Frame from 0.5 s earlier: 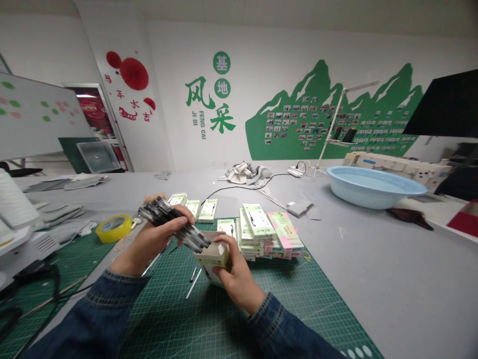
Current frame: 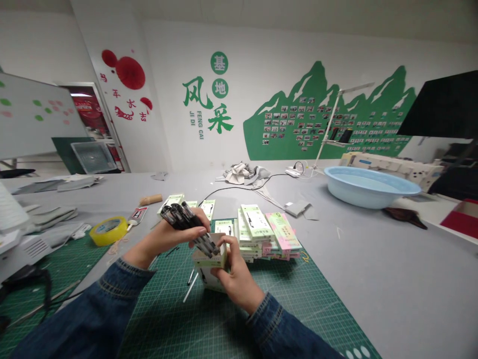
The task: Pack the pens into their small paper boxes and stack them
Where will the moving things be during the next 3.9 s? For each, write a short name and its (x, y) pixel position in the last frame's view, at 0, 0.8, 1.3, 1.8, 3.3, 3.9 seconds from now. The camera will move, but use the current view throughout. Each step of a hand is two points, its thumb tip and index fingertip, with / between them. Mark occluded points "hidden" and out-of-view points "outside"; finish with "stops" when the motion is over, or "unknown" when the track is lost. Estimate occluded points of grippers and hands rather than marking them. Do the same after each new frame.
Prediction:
bundle of black pens: (190, 227) (197, 232) (212, 248) hidden hidden hidden
left hand: (207, 228)/(208, 229) (213, 241)/(214, 242) (215, 259)/(221, 228) (202, 244)/(202, 224) (206, 248)/(212, 243) (208, 264)/(209, 242)
right hand: (216, 272)/(218, 246) (216, 272)/(219, 241) (216, 272)/(219, 240) (217, 268)/(219, 238) (221, 247)/(215, 242) (221, 255)/(216, 245)

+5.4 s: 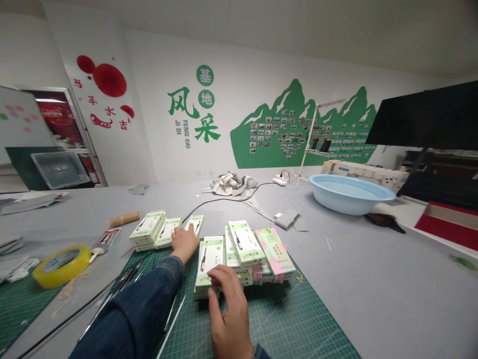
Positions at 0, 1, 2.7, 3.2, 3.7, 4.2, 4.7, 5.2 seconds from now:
bundle of black pens: (119, 287) (119, 287) (166, 286) (141, 292) (133, 299) (92, 308) (164, 292) hidden
small white and green pen box: (193, 226) (186, 309) (202, 306) (199, 310) (195, 318) (189, 312) (184, 319) (184, 315)
left hand: (200, 237)/(193, 226) (171, 322)/(184, 273) (171, 288)/(168, 292) (159, 275)/(157, 272) (153, 288)/(152, 296) (126, 277)/(134, 283) (188, 285)/(186, 285) (192, 313)/(193, 282)
right hand: (216, 291)/(208, 275) (175, 329)/(205, 270) (187, 315)/(217, 265) (185, 319)/(213, 268) (180, 325)/(206, 272) (174, 334)/(194, 275) (166, 343)/(193, 279) (168, 335)/(197, 278)

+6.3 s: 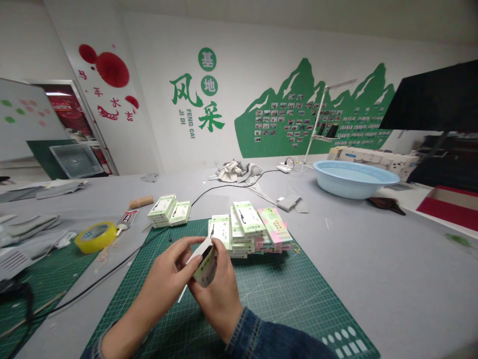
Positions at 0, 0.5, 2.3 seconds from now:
small white and green pen box: (205, 264) (206, 265) (217, 230)
left hand: (202, 255)/(205, 242) (204, 257)/(209, 244) (213, 220)/(218, 224)
right hand: (193, 274)/(214, 239) (193, 274)/(214, 240) (276, 210)/(268, 219)

